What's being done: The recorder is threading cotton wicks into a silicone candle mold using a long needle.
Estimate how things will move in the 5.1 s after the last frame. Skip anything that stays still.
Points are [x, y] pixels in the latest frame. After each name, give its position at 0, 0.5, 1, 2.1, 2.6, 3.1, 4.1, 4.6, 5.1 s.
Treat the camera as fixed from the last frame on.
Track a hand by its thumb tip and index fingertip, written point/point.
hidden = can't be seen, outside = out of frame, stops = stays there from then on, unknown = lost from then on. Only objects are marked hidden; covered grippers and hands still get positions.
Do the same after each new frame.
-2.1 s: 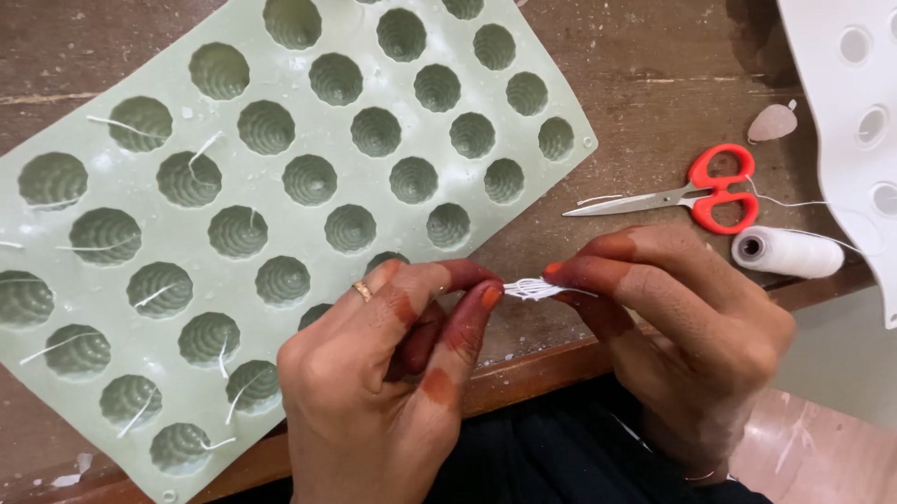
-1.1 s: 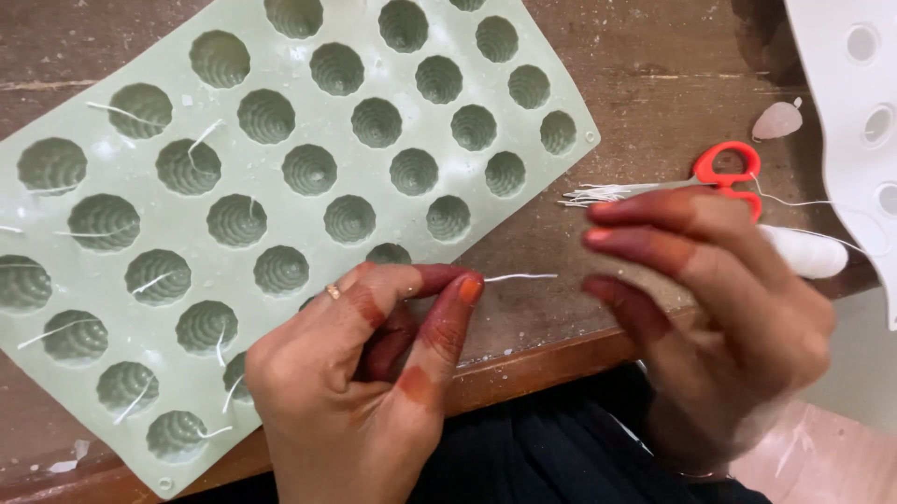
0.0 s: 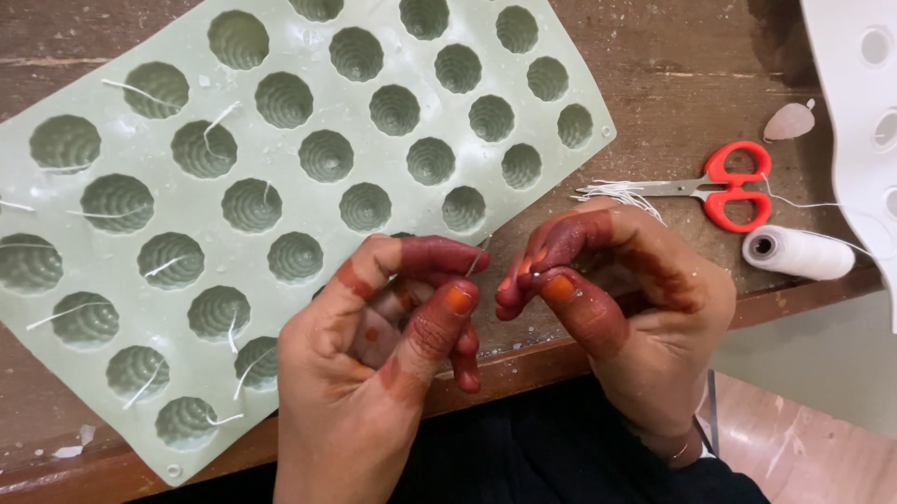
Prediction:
single white cotton wick: [534, 274] [517, 264] [515, 262] [515, 270] [512, 270] [515, 269] [490, 291] [504, 281] [519, 274]
long metal needle: [476, 260] [487, 283] [489, 281] [493, 282] [493, 283] [496, 283] hidden hidden [441, 277]
left hand: [466, 295]/[472, 262] [476, 311]/[478, 284] [479, 310]/[477, 285] [486, 316]/[484, 288] [484, 314]/[484, 286] [485, 314]/[482, 285] [452, 320]/[462, 291] [448, 317]/[461, 292] [433, 296]/[426, 266]
right hand: [548, 270]/[550, 268] [531, 267]/[541, 247] [520, 273]/[554, 241] [523, 280]/[596, 224] [526, 278]/[594, 224] [524, 276]/[596, 226] [512, 311]/[509, 267] [538, 294]/[540, 202] [523, 291]/[523, 263]

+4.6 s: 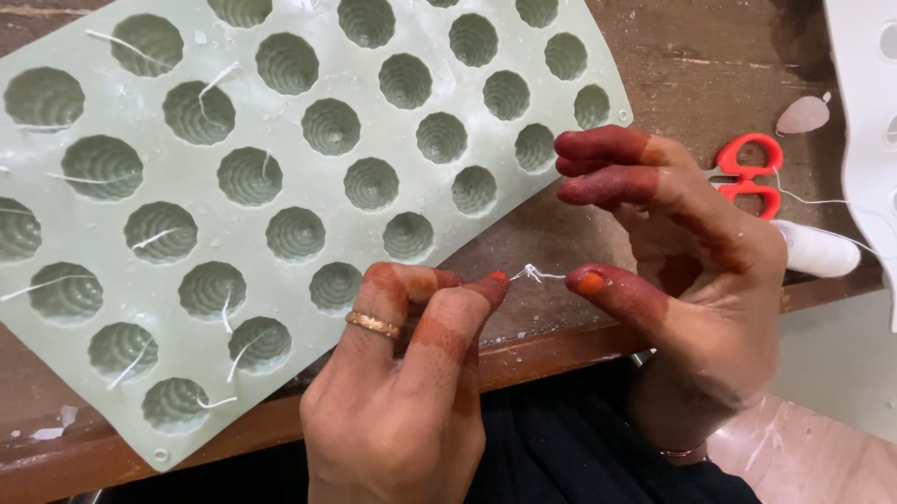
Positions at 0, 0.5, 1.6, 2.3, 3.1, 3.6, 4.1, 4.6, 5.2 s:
single white cotton wick: [533, 273] [542, 267] [575, 227] [576, 253] [525, 300] [524, 301] [544, 279] [544, 260] [540, 274]
long metal needle: hidden [462, 267] [468, 278] [482, 299] [481, 304] [473, 303] [476, 264] [509, 279] [516, 279]
left hand: [470, 309]/[489, 283] [453, 286]/[447, 255] [544, 316]/[492, 256] [522, 314]/[510, 294] [511, 315]/[498, 290] [505, 311]/[492, 284] [468, 290]/[495, 258] [505, 304]/[525, 297] [515, 308]/[517, 291]
right hand: [569, 288]/[577, 191] [544, 285]/[547, 255] [595, 241]/[572, 240] [660, 199]/[633, 206] [545, 287]/[543, 249] [537, 288]/[548, 259] [561, 277]/[559, 273] [563, 264]/[566, 259] [546, 280]/[577, 281]

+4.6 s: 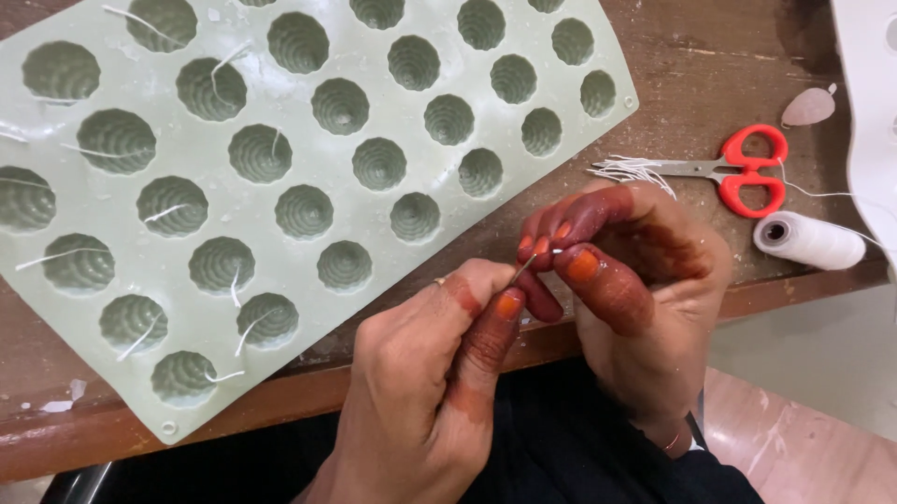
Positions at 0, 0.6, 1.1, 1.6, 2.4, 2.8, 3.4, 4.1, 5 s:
single white cotton wick: [556, 252] [552, 267] [549, 262] [545, 259] [540, 262] [549, 266] [545, 267] [539, 261] [700, 284]
long metal needle: [521, 270] [529, 271] [527, 270] [525, 272] [523, 276] [530, 280] hidden hidden [700, 233]
left hand: [517, 296]/[538, 289] [527, 300]/[530, 283] [523, 302]/[525, 281] [523, 299]/[524, 282] [511, 306]/[519, 276] [502, 322]/[515, 274] [481, 315]/[500, 265] [480, 314]/[488, 270] [329, 310]/[316, 213]
right hand: [576, 257]/[579, 252] [559, 272]/[590, 274] [555, 275]/[581, 274] [552, 272]/[580, 273] [547, 273]/[572, 274] [545, 276]/[557, 242] [584, 258]/[573, 245] [500, 306]/[522, 255] [742, 272]/[741, 262]

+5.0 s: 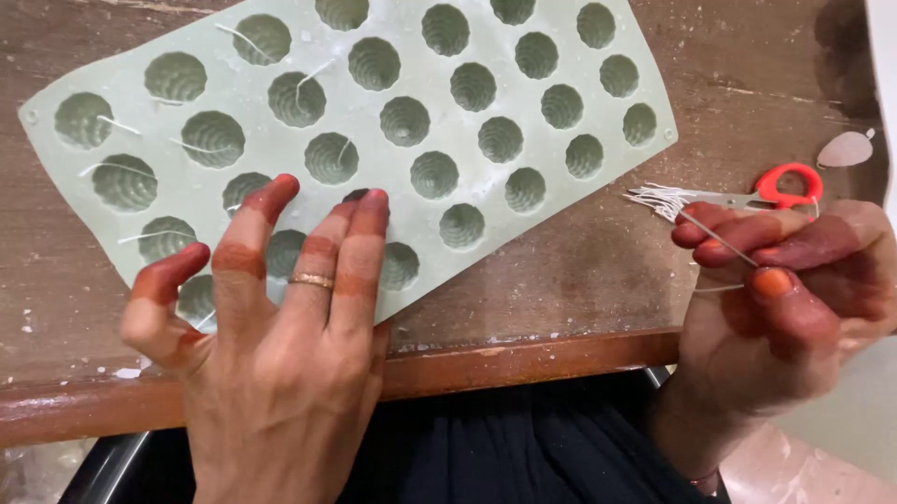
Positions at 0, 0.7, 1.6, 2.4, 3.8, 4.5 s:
green silicone candle mold: [367, 147] [375, 102] [349, 127] [352, 128] [396, 128] [409, 127]
single white cotton wick: [720, 288] [743, 260] [648, 245] [642, 245] [645, 240] [618, 241]
long metal needle: [720, 239] [767, 234] [559, 219] [556, 222] [560, 220] [553, 225]
left hand: [369, 296]/[365, 207] [427, 175]/[379, 110] [376, 185]/[333, 120] [380, 194]/[336, 125] [429, 215]/[373, 139] [436, 216]/[385, 153]
right hand: [761, 276]/[761, 268] [818, 237]/[799, 242] [677, 238]/[719, 252] [672, 234]/[710, 253] [668, 230]/[709, 245] [648, 222]/[678, 236]

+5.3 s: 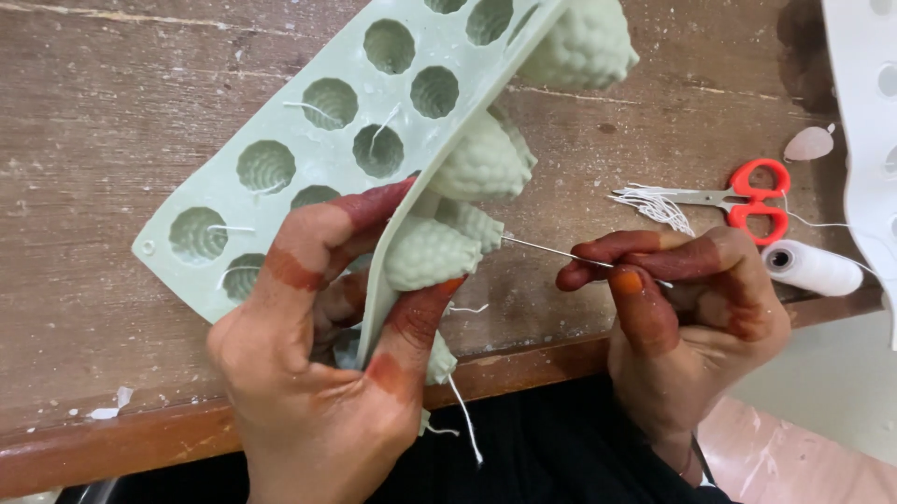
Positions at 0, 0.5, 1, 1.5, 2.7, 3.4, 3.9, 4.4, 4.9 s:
green silicone candle mold: [413, 161] [430, 163] [409, 169] [401, 168] [446, 164] [448, 161] [434, 172] [409, 189] [406, 194]
long metal needle: [575, 256] [578, 249] [521, 238] [469, 229] [451, 254] hidden hidden hidden hidden
left hand: [456, 264]/[399, 191] [479, 267]/[419, 191] [442, 262]/[457, 215] [485, 323]/[498, 254] [414, 276]/[342, 236] [478, 243]/[455, 222] [443, 254]/[445, 236] [384, 253]/[397, 247] [430, 289]/[433, 270]
right hand: [633, 264]/[657, 276] [626, 265]/[642, 270] [624, 247]/[647, 196] [612, 243]/[612, 205] [627, 257]/[591, 233] [603, 345]/[601, 301] [478, 335]/[474, 303] [447, 339]/[426, 308] [445, 308]/[426, 262]

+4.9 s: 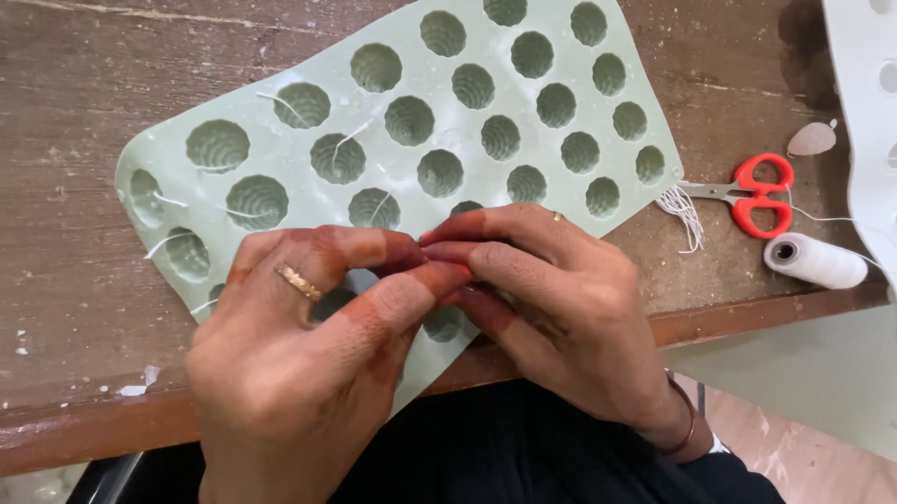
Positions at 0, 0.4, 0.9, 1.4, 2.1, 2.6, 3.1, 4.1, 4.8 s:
green silicone candle mold: [409, 185] [413, 182] [409, 189] [401, 191] [394, 189] [396, 187] [398, 189] [394, 185] [387, 187]
long metal needle: hidden [485, 263] [490, 269] [561, 232] [586, 228] [582, 225] [576, 224] [574, 219] [593, 220]
left hand: [433, 274]/[436, 255] [458, 307]/[412, 227] [437, 302]/[430, 240] [428, 298]/[420, 248] [371, 243]/[351, 266] [388, 264]/[368, 273] [388, 282]/[399, 250] [398, 285]/[391, 241] [118, 182]/[21, 107]
right hand: [447, 296]/[429, 250] [453, 279]/[445, 249] [470, 282]/[461, 256] [554, 237]/[545, 223] [590, 236]/[577, 231] [587, 231]/[574, 229] [583, 232]/[567, 226] [585, 227]/[569, 222] [600, 225]/[582, 224]

